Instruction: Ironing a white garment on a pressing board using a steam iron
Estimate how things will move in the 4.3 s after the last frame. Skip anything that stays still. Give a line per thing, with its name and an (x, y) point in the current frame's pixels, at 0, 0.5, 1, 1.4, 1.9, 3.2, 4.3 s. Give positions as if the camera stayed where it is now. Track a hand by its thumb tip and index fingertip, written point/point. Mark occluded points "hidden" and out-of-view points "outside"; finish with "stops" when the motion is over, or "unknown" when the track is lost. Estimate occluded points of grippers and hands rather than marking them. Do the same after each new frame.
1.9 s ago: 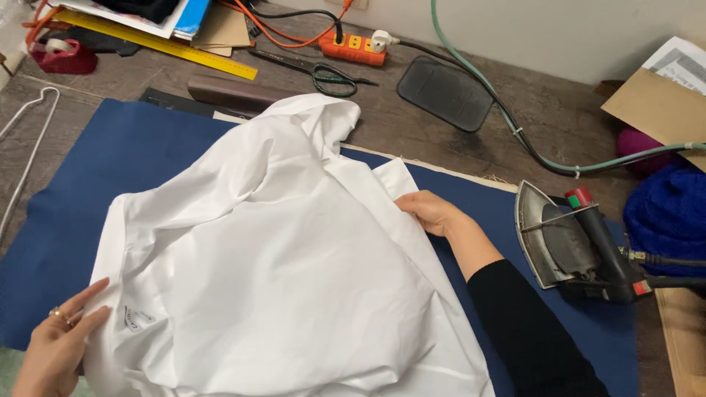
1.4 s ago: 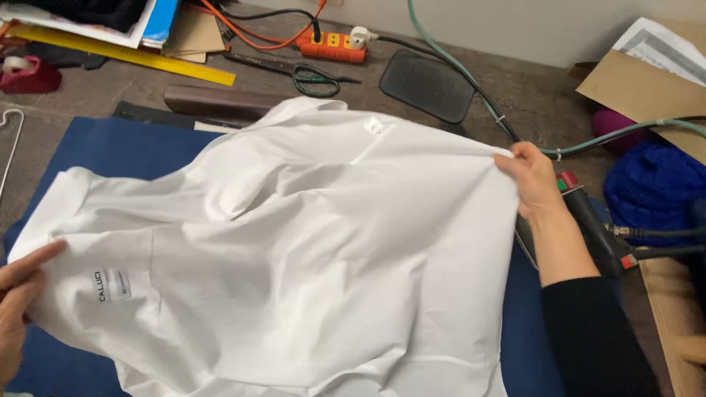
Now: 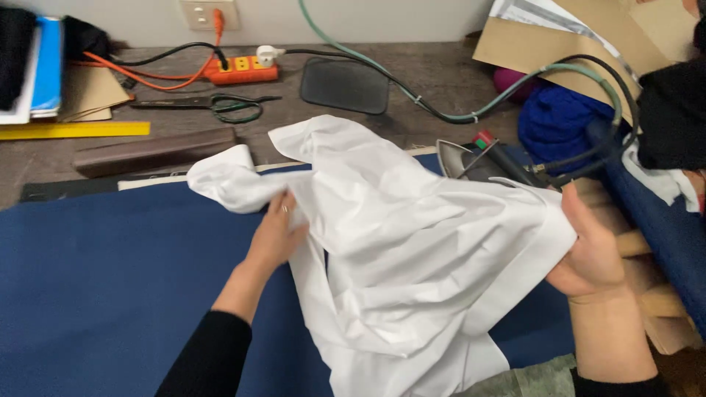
white shirt: (392, 254) (391, 243) (331, 291) (325, 304) (311, 273) (307, 270) (316, 275)
left hand: (304, 227)/(298, 193) (235, 273)/(227, 227) outside/(212, 383) (187, 301)/(179, 272) (151, 302)/(125, 281) (197, 369)/(205, 356) (195, 379)/(166, 373)
right hand: (568, 187)/(512, 190) (564, 165)/(498, 169) (346, 153)/(283, 178) (233, 222)/(210, 236) (418, 173)/(425, 164) (463, 298)/(469, 303) (486, 294)/(493, 305)

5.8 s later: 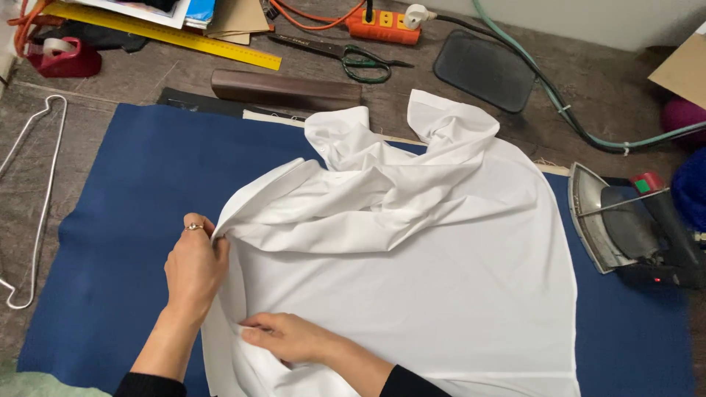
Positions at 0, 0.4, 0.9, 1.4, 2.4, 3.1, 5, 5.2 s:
white shirt: (392, 265) (394, 252) (393, 254) (388, 256) (397, 260) (382, 255) (372, 253) (379, 259)
left hand: (218, 240)/(209, 237) (269, 248)/(265, 243) (287, 235)/(293, 211) (244, 245)/(233, 214) (293, 282)/(296, 263) (344, 369)/(335, 358) unknown
right hand: (246, 333)/(243, 329) (497, 208)/(486, 193) (523, 166)/(529, 162) (544, 165)/(550, 166) (328, 316)/(322, 286) (538, 319)/(542, 291) outside outside

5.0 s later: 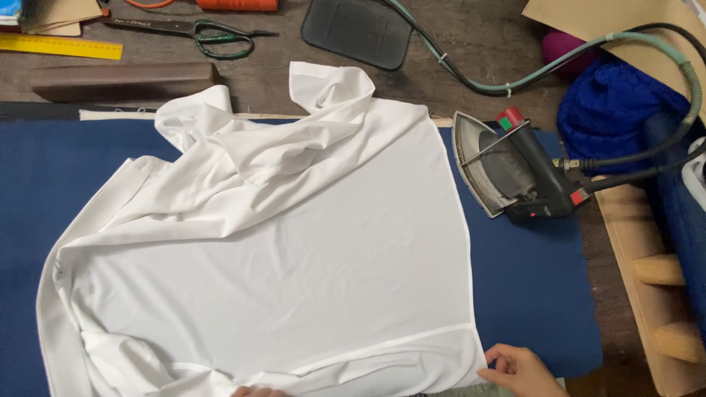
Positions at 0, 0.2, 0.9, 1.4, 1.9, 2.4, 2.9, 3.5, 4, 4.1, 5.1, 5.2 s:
white shirt: (276, 243) (275, 248) (280, 253) (278, 252) (279, 250) (270, 261) (264, 259) (272, 262) (274, 255) (261, 264) (272, 255) (269, 255)
steam iron: (514, 168) (514, 168) (514, 168) (514, 168) (514, 168) (515, 173) (479, 244) (443, 298) (321, 331) (292, 339) (254, 342) (238, 343)
right hand: (478, 372)/(487, 370) (481, 367)/(490, 373) (490, 368)/(493, 369) (490, 357)/(494, 346) (441, 293)/(449, 261) (502, 149)/(510, 158) (491, 251)/(486, 244) (438, 316)/(449, 309) (306, 357)/(319, 338) (278, 368)/(289, 348) (205, 394)/(248, 352) (186, 396)/(230, 353)

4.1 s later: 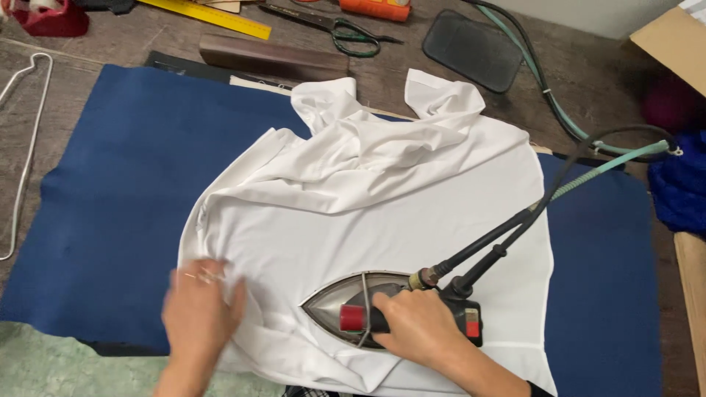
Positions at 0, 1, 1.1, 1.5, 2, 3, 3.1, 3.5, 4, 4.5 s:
steam iron: (381, 312) (351, 305) (337, 303) (263, 288) (361, 286) (514, 263) (478, 262) (394, 261) (294, 264) (265, 262)
left hand: (245, 284)/(220, 272) (201, 284)/(183, 275) (202, 284)/(180, 275) (188, 272)/(188, 269) (176, 247)/(190, 256) (183, 243)/(189, 243) (186, 239)/(193, 238) (191, 235)/(196, 239) (193, 234)/(187, 244) (187, 237)/(182, 244)
right hand: (381, 331)/(392, 316) (323, 335)/(359, 310) (308, 333)/(344, 306) (228, 316)/(264, 288) (347, 311)/(371, 284) (507, 280)/(529, 259) (466, 282)/(492, 258) (368, 287)/(400, 258) (254, 287)/(296, 259) (221, 283)/(264, 257)

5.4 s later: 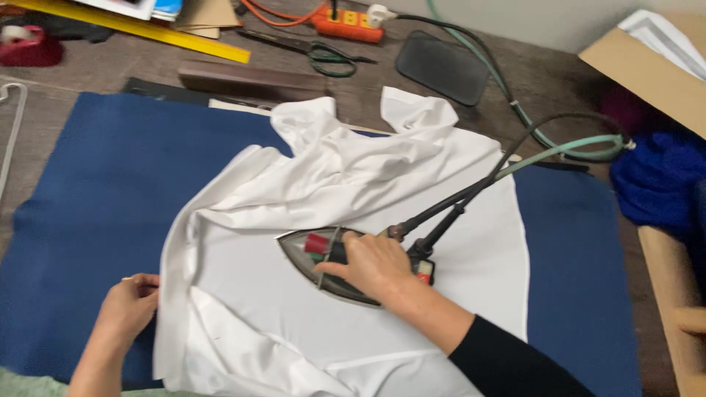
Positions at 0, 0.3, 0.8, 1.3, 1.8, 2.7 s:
white shirt: (347, 232) (339, 247) (331, 244) (340, 248) (352, 228) (302, 222)
steam iron: (347, 265) (446, 252) (559, 245) (486, 237) (341, 261) (261, 290)
left hand: (162, 293)/(166, 289) (154, 296)/(161, 292) (147, 293)/(155, 293) (155, 289)/(161, 290) (168, 288)/(172, 289) (169, 314)/(138, 294)
right hand: (316, 269)/(357, 252) (418, 247)/(448, 238) (544, 220)/(565, 243) (470, 242)/(486, 235) (310, 280)/(343, 258) (223, 309)/(267, 284)

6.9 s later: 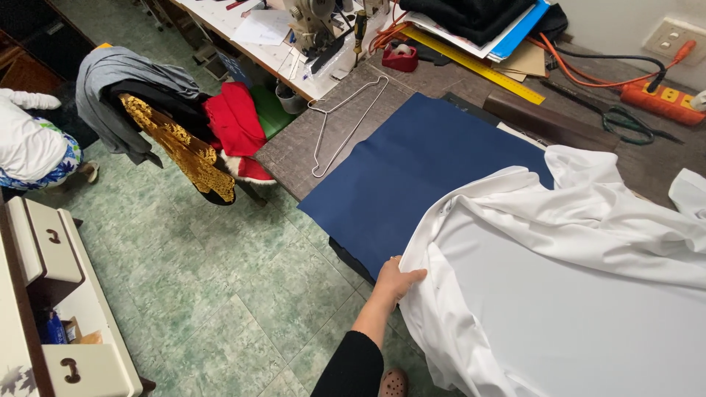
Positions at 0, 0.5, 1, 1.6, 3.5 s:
white shirt: (574, 281) (576, 283) (589, 313) (586, 311) (572, 323)
left hand: (428, 274)/(409, 264) (429, 275)/(403, 262) (424, 276)/(415, 267) (430, 275)/(421, 264) (377, 291)/(371, 266)

